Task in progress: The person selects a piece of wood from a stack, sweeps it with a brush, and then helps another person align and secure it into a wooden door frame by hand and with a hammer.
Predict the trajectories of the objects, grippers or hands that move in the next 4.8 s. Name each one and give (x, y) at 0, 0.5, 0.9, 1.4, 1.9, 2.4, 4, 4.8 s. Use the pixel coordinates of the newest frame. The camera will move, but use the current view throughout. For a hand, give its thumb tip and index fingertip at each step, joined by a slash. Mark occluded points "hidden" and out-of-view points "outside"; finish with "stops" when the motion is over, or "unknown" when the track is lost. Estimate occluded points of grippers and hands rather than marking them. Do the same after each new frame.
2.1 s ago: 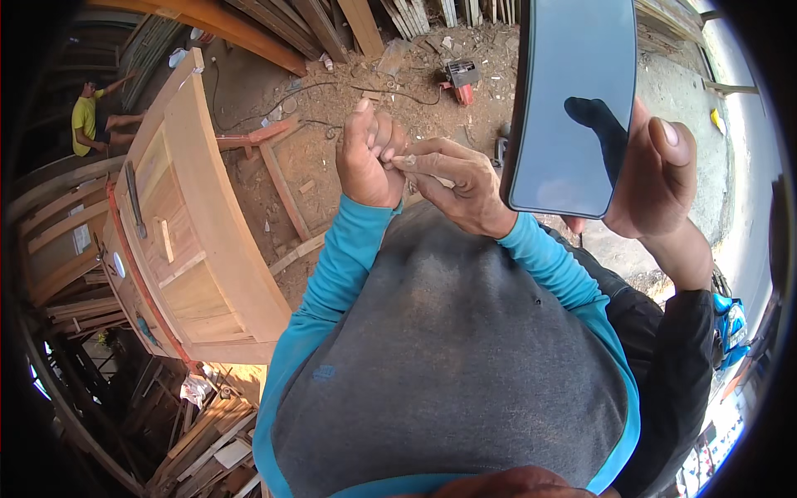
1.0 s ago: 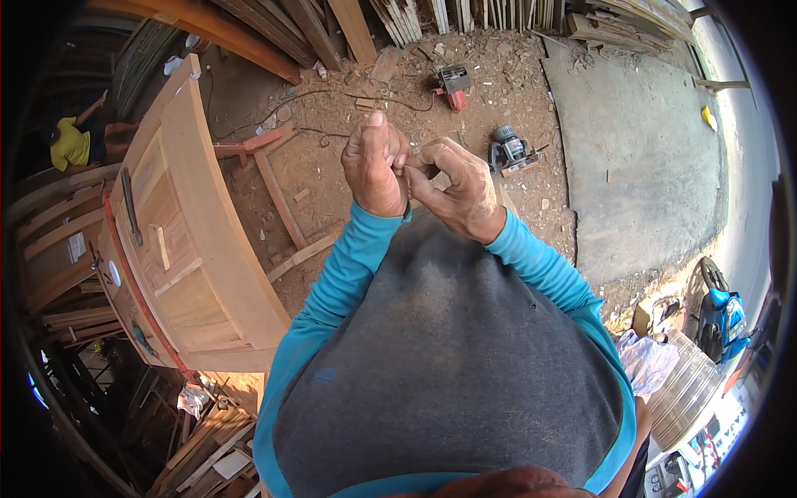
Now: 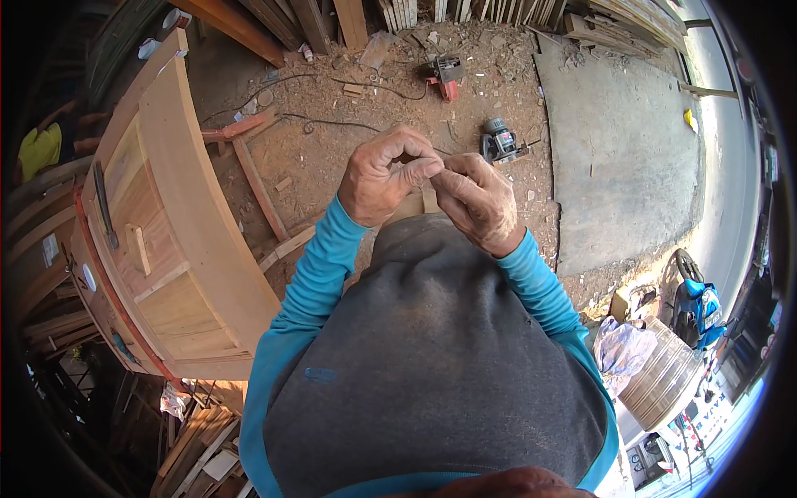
left hand: (434, 168)/(431, 162) (401, 66)/(407, 99) (490, 32)/(490, 70) (556, 32)/(551, 72) (584, 40)/(578, 82) (574, 31)/(574, 74) (564, 24)/(565, 57) (576, 49)/(570, 87)
right hand: (441, 190)/(437, 175) (505, 146)/(514, 142) (541, 108)/(549, 88) (580, 95)/(579, 86) (600, 99)/(594, 93) (598, 103)/(596, 92) (580, 101)/(587, 93) (579, 129)/(592, 124)

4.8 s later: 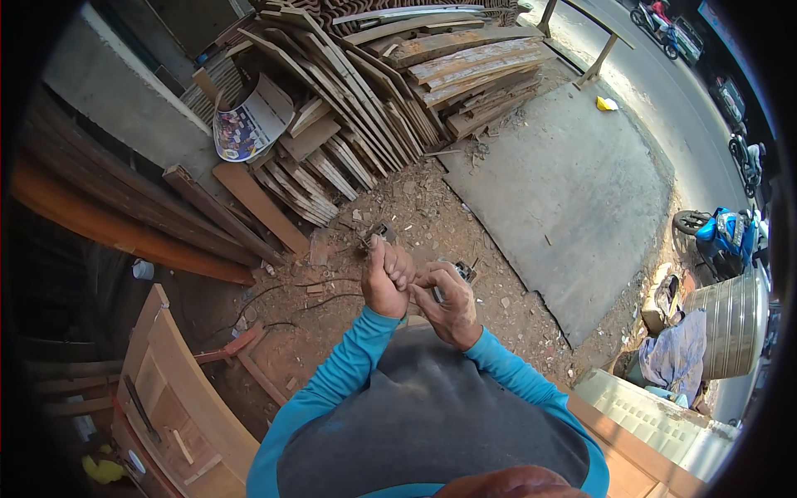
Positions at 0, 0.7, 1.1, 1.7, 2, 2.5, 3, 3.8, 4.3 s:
reddish-brown wooden board: (261, 208) (261, 208) (261, 208) (261, 208) (261, 208) (261, 208) (266, 207) (281, 260) (273, 243)
left hand: (370, 237)/(384, 269) (365, 270)/(387, 294) (360, 265)/(358, 274) (329, 268)/(333, 277) (303, 251)/(308, 264) (266, 221)/(266, 218) (241, 182)/(234, 168) (267, 273)/(267, 257) (251, 238)/(249, 225)
right hand: (414, 293)/(422, 281) (382, 287)/(379, 269) (392, 296)/(400, 297) (407, 286)/(411, 279) (389, 268)/(393, 254) (331, 265)/(338, 249) (330, 269)/(340, 256) (323, 265)/(332, 252) (322, 258)/(329, 245)

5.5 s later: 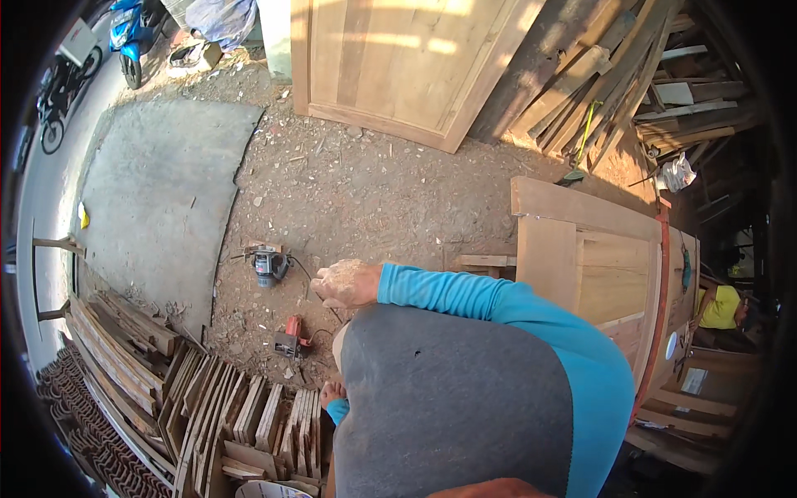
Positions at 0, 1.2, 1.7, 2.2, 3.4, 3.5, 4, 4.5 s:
left hand: (339, 382)/(332, 382) (311, 250)/(308, 254) (318, 205)/(309, 214) (327, 107)/(320, 115) (468, 92)/(460, 99) (472, 92)/(463, 98) (545, 80)/(539, 86) (619, 34)/(615, 30)
right hand: (329, 304)/(324, 288) (393, 180)/(396, 170) (413, 109)/(416, 105) (446, 76)/(450, 78) (574, 106)/(575, 113) (570, 104)/(570, 109) (588, 85)/(589, 84) (597, 71)/(594, 77)

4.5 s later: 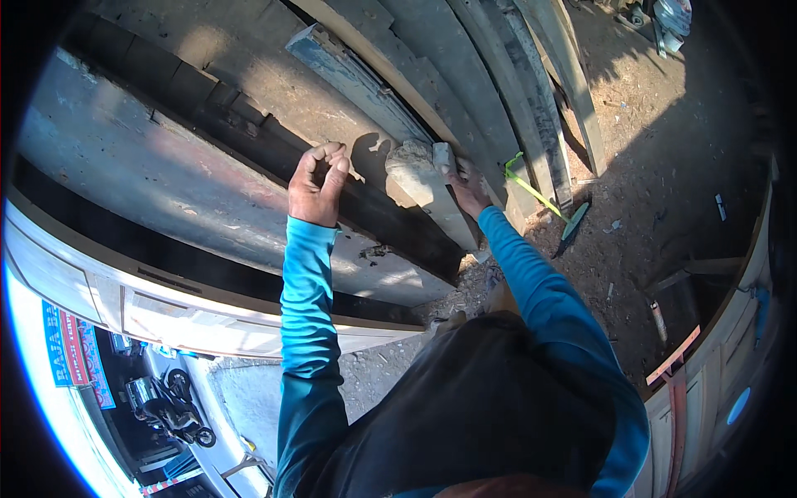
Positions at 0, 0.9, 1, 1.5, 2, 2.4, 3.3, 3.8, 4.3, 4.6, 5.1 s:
short pale wood piece with a block on its end: (430, 189) (395, 231) (394, 244) (390, 255) (386, 265) (403, 232) (424, 219) (424, 219) (426, 187) (433, 195) (414, 195)
grooved plank with worn blue paint: (367, 93) (380, 143) (375, 147) (385, 233) (417, 201) (396, 178) (361, 141) stops
long dark grey plank with a peg: (542, 106) (542, 106) (542, 106) (542, 106) (542, 106) (542, 106) (542, 106) (512, 35) (519, 50) (496, 32) (555, 48)
left hand: (346, 160)/(338, 148) (305, 69)/(265, 68) (303, 85)/(259, 90) (333, 275)/(254, 226) (328, 195)/(280, 155) (325, 122)/(282, 100) (406, 224)/(366, 214) (408, 177)/(364, 168) (420, 167)/(379, 153) (415, 174)/(376, 156) (423, 164)/(383, 147)
right hand: (445, 170)/(462, 158) (419, 229)/(435, 214) (414, 248)/(429, 229) (407, 282)/(415, 253) (387, 253)/(411, 234) (382, 243)/(397, 227) (499, 68)/(512, 59) (489, 23)/(493, 8) (502, 41)/(511, 29) (483, 44)/(487, 32) (559, 91)/(575, 60)

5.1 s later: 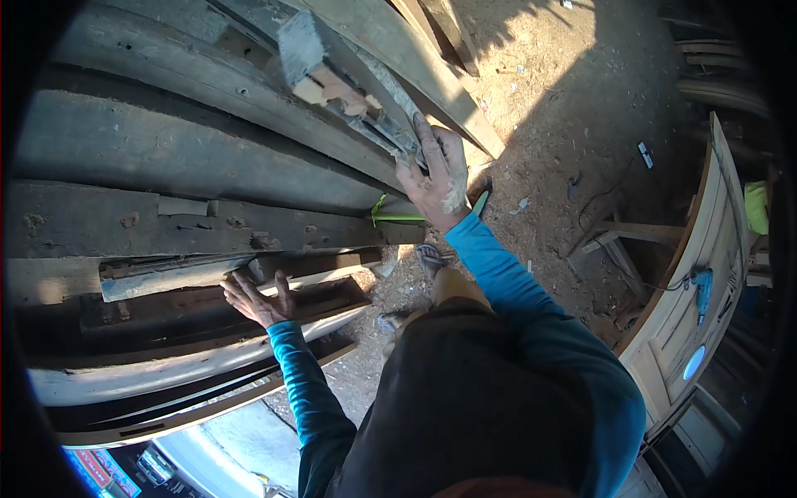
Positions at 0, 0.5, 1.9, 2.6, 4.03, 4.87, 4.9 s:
long dark grey plank with a peg: (380, 112) (329, 293) (328, 476) (353, 463) outside outside outside
green broom with black bristles: (411, 218) (411, 218) (411, 218) (426, 221) hidden (267, 485) (265, 483)
left hand: (274, 276)/(232, 274) (268, 336)/(225, 312) outside outside outside outside outside
right hand: (398, 162)/(414, 118) (380, 311)/(365, 284) (332, 485)/(285, 468) (390, 195)/(394, 196) (344, 407)/(346, 395) (287, 464)/(287, 455) (279, 462)/(279, 454)

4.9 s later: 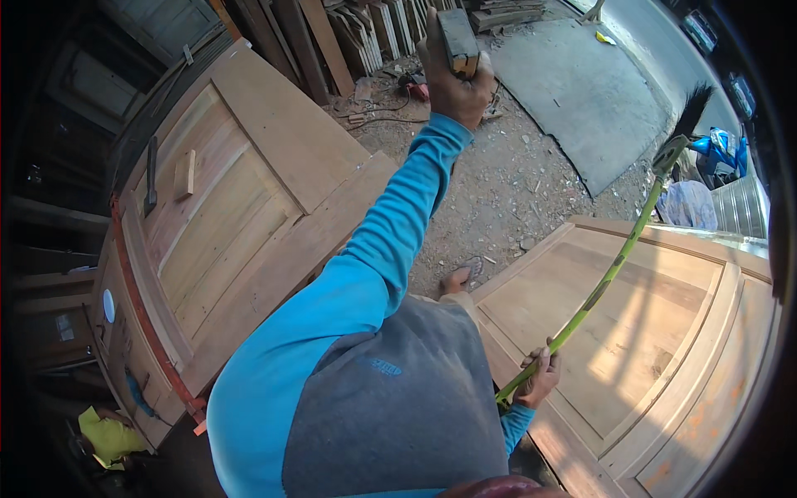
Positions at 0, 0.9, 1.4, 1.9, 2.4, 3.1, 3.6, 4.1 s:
long dark grey plank with a peg: (460, 50) (432, 48) outside outside outside outside (570, 6) (553, 13)
green broom with black bristles: (613, 269) (645, 85) (598, 65) (628, 42) (602, 22) (580, 37) (584, 61) (592, 58)
left hand: (483, 59)/(426, 14) (425, 27)/(381, 6) outside outside outside outside outside outside
right hand: (546, 352)/(547, 343) (634, 132)/(627, 132) (608, 115)/(611, 125) (628, 83)/(628, 93) (623, 63)/(617, 58) (603, 61)/(597, 57) (596, 82)/(591, 82) (617, 84)/(612, 82)

